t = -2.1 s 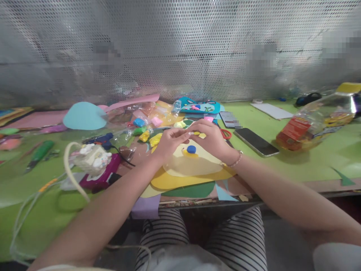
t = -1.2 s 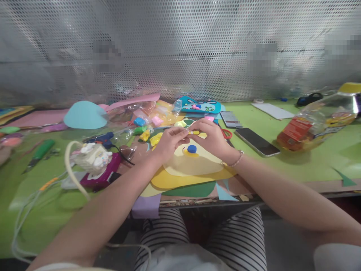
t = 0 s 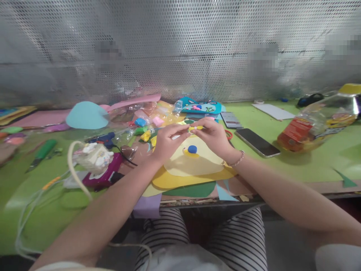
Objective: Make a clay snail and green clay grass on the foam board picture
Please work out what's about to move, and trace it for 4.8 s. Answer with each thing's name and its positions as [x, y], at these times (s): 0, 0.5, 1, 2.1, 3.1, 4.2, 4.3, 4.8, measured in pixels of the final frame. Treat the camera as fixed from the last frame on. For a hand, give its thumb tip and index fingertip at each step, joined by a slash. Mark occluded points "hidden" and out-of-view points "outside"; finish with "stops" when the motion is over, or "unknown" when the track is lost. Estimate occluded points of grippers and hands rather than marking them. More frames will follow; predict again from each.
small yellow clay strip: [194, 128] [194, 129] [194, 130] [191, 132] [190, 134] stops
left hand: [191, 134]/[190, 128] [188, 131]/[187, 128] [190, 131]/[187, 129] [190, 130]/[187, 133] [192, 131]/[187, 140] [188, 131]/[186, 138] [191, 134]/[187, 140] [189, 131]/[183, 141]
right hand: [191, 130]/[190, 129] [190, 132]/[191, 129] [191, 133]/[191, 132] [192, 134]/[193, 138] [190, 137]/[192, 140] [190, 137]/[190, 137] [190, 137]/[189, 139] [187, 137]/[188, 140]

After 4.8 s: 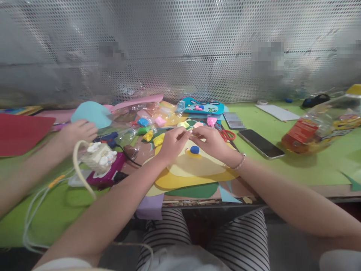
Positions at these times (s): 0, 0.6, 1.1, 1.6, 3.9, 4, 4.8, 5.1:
left hand: [192, 131]/[186, 141] [190, 129]/[189, 139] [192, 131]/[190, 141] [193, 132]/[190, 142] [79, 130]/[81, 131] [94, 131]/[93, 131] [191, 130]/[189, 136] [192, 130]/[190, 136]
right hand: [190, 137]/[191, 140] [192, 136]/[191, 136] [191, 136]/[190, 136] [191, 137]/[190, 136] [124, 116]/[127, 122] [146, 115]/[145, 120] [193, 135]/[189, 133] [193, 135]/[190, 135]

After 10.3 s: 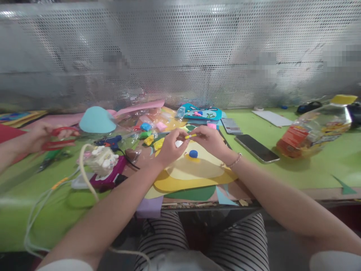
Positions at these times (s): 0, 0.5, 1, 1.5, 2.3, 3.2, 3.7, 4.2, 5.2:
left hand: [188, 140]/[188, 137] [187, 140]/[187, 138] [186, 140]/[186, 139] [189, 137]/[185, 137] [189, 136]/[184, 134] [186, 132]/[183, 131] [187, 134]/[184, 133] [189, 136]/[184, 134] [191, 138]/[188, 136]

